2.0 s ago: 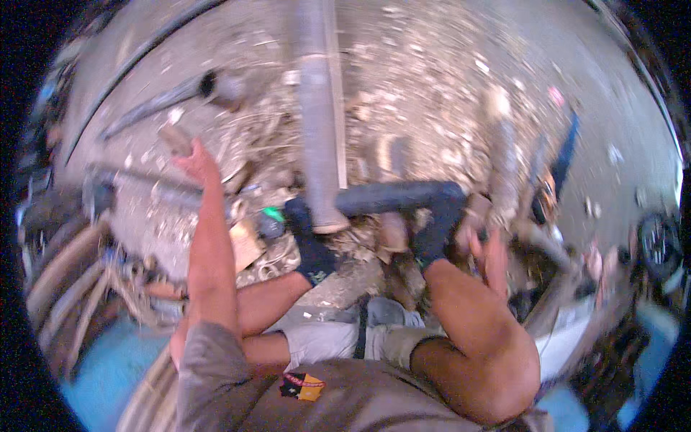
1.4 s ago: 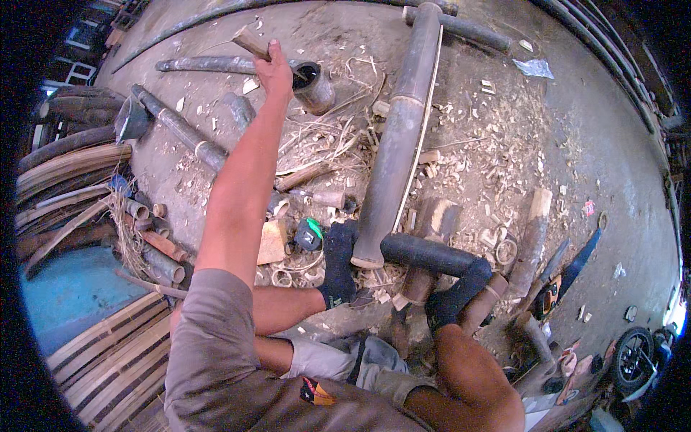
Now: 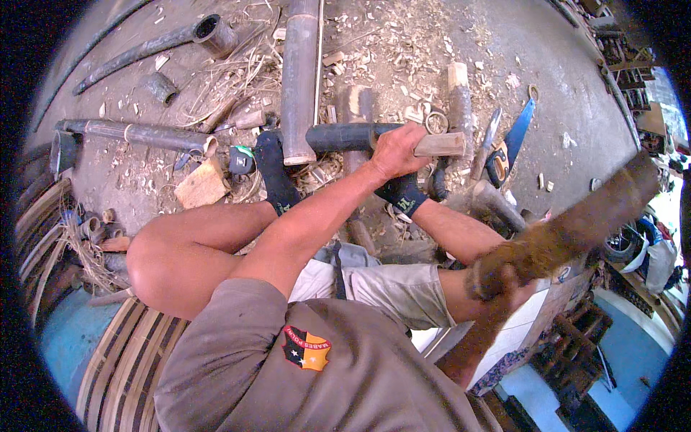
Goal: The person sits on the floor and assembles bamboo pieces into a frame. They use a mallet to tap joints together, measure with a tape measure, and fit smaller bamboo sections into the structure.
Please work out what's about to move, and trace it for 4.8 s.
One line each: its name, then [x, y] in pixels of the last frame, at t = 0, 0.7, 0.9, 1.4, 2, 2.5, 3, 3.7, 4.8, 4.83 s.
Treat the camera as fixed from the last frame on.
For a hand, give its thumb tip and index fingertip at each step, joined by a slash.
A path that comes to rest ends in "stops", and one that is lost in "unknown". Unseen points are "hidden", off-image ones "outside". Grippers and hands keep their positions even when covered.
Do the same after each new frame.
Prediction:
wooden-handled chisel: [426, 145] [428, 139] [427, 136] [422, 134] [425, 139] [425, 141] [183, 29] [172, 27] [285, 125] [286, 126]
frayed brown bamboo mallet: [564, 232] [536, 203] [493, 175] [546, 197] [566, 240] [520, 184] [487, 151] [500, 153] [422, 149] [422, 150]
left hand: [427, 160]/[425, 139] [426, 153]/[422, 133] [425, 148]/[421, 130] [422, 145]/[418, 131] [422, 150]/[414, 138] [423, 139]/[414, 128] [207, 11]/[192, 19] [190, 17]/[180, 25] [301, 115]/[301, 118] [301, 115]/[301, 119]
right hand: [508, 265]/[526, 239] [473, 234]/[492, 218] [467, 205]/[487, 192] [516, 210]/[532, 201] [496, 219]/[510, 208] [487, 225]/[506, 205] [450, 198]/[474, 175] [439, 200]/[463, 179] [393, 214]/[413, 186] [393, 215]/[413, 187]

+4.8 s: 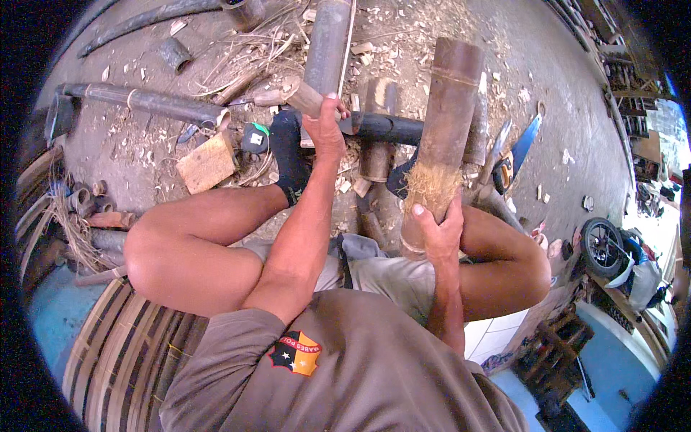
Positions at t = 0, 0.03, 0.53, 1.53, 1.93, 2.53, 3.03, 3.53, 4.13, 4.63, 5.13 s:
wooden-handled chisel: [312, 104] [312, 105] [312, 103] hidden hidden hidden [340, 105] [340, 93] [450, 144] [445, 138] [435, 137]
frayed brown bamboo mallet: [443, 146] [443, 147] [439, 142] [302, 99] [203, 64] [298, 72] [371, 53] [512, 135] [533, 197] [538, 205] [469, 178]
left hand: [331, 95]/[328, 99] [331, 96]/[329, 100] [332, 94]/[330, 99] [337, 100]/[329, 94] [340, 106]/[334, 95] [348, 104]/[340, 97] [359, 103]/[354, 104] [373, 100]/[367, 97] [447, 157]/[448, 134] [441, 151]/[440, 132] [435, 146]/[432, 131]
right hand: [418, 205]/[437, 179] [418, 206]/[437, 180] [415, 201]/[438, 173] [355, 131]/[327, 47] [336, 116]/[300, 35] [355, 98]/[310, 35] [438, 145]/[438, 63] [489, 198]/[517, 168] [496, 229]/[506, 219] [483, 225]/[492, 222] [446, 203]/[458, 195]

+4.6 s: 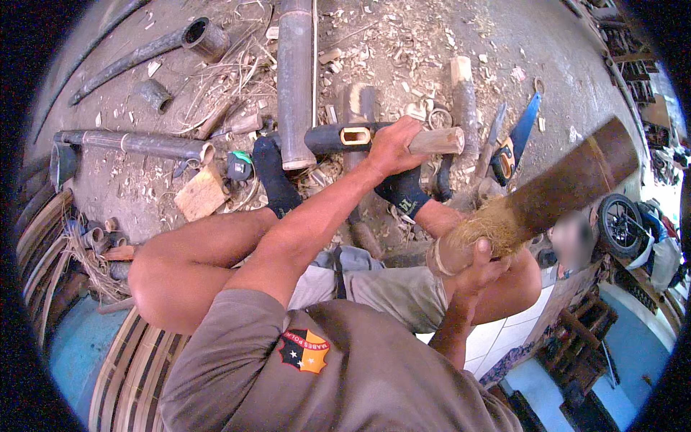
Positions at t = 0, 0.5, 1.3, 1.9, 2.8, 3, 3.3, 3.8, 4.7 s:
wooden-handled chisel: [425, 141] [416, 141] [373, 100] [298, 114] [310, 123] [357, 128] [438, 143] [420, 132] [413, 162]
frayed brown bamboo mallet: [534, 203] [455, 182] [455, 185] [403, 131] [287, 107] [363, 53] [522, 168] [531, 177] [472, 185]
left hand: [424, 155]/[419, 136] [417, 151]/[411, 136] [387, 115]/[377, 103] [318, 106]/[317, 110] [328, 110]/[324, 104] [415, 129]/[408, 113] [437, 160]/[427, 136] [425, 149]/[414, 129] [409, 172]/[404, 156]
right hand: [472, 232]/[487, 225] [431, 213]/[446, 201] [434, 217]/[446, 201] [391, 196]/[429, 139] [346, 132]/[304, 70] [407, 135]/[423, 58] [488, 218]/[516, 194] [477, 219]/[502, 214] [456, 213]/[481, 192]

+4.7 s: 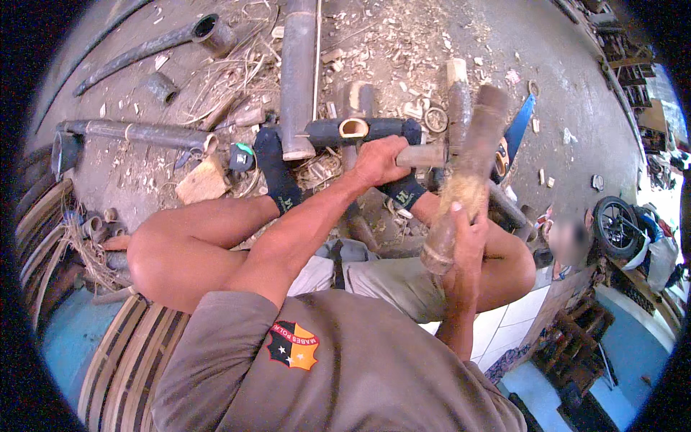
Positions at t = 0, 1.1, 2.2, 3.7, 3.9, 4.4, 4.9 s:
wooden-handled chisel: [410, 157] [293, 127] [408, 149] [416, 133] stops
frayed brown bamboo mallet: [468, 178] [288, 101] [431, 64] [512, 190] [448, 168] [490, 187] [463, 176]
left hand: [407, 167]/[402, 151] [320, 118]/[322, 122] [420, 157]/[409, 138] [419, 148]/[412, 130] [416, 147]/[407, 133] [415, 145]/[406, 133] [410, 140]/[402, 129]
right hand: [452, 204]/[476, 186] [345, 136]/[306, 72] [428, 142]/[456, 74] [457, 229]/[476, 216] [433, 212]/[457, 196] [427, 210]/[441, 200] [434, 202]/[447, 192]

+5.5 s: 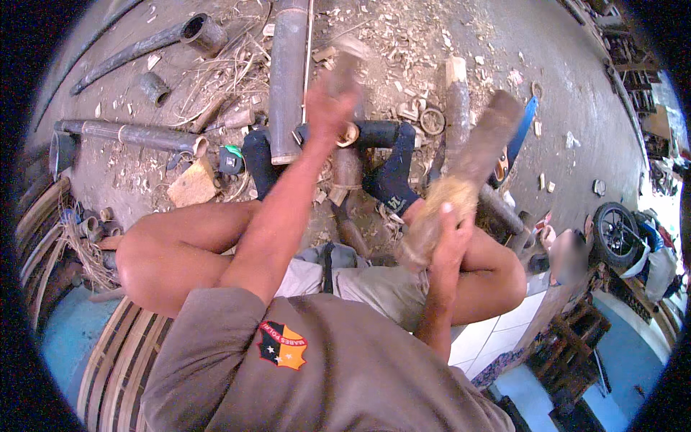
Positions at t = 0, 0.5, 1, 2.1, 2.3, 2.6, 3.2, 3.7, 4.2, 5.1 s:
wooden-handled chisel: [342, 76] [273, 63] [221, 89] [217, 104] stops
frayed brown bamboo mallet: [462, 178] [466, 123] [414, 127] stops
wooden-handled carving knife: [347, 227] [347, 227] [348, 221] [339, 167] [359, 159] [363, 121] [306, 153] [326, 168] [337, 167] [363, 145]
left hand: [355, 87]/[341, 80] [287, 74]/[265, 64] [232, 102]/[213, 102] [351, 151]/[329, 125] [360, 150]/[331, 128] [360, 141]/[332, 123] [328, 148]/[326, 127] [329, 148]/[329, 125] [343, 149]/[331, 121] [323, 121]/[317, 104]
right hand: [447, 201]/[458, 187] [455, 147]/[484, 137] [344, 228]/[355, 215] [334, 171]/[339, 168] [358, 175]/[360, 171] [375, 148]/[380, 145] [316, 137]/[314, 142] [319, 161]/[321, 166] [330, 164]/[333, 167] [360, 163]/[371, 161]

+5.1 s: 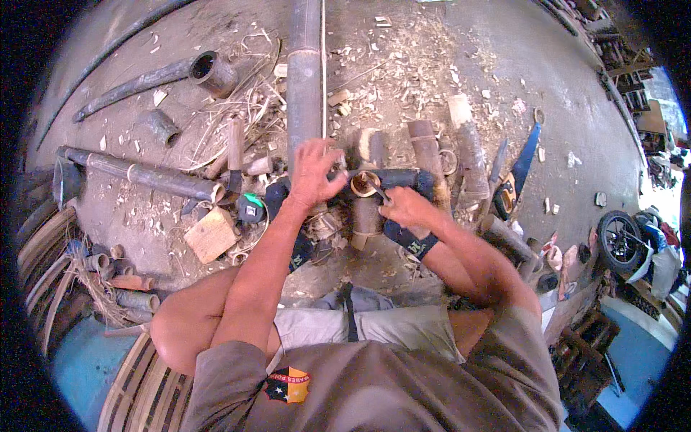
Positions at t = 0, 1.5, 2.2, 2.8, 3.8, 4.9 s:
wooden-handled carving knife: [387, 199] [333, 143] [403, 146] [342, 148] [404, 153] [299, 205]
left hand: [343, 171]/[336, 153] [315, 135]/[346, 131] [400, 129]/[397, 154] [346, 142]/[350, 142] [399, 136]/[393, 174] [325, 189]/[323, 183]
right hand: [379, 210]/[389, 207] [304, 131]/[308, 124] [406, 116]/[412, 116] [318, 138]/[319, 131] [405, 121]/[411, 119] [287, 216]/[283, 201]

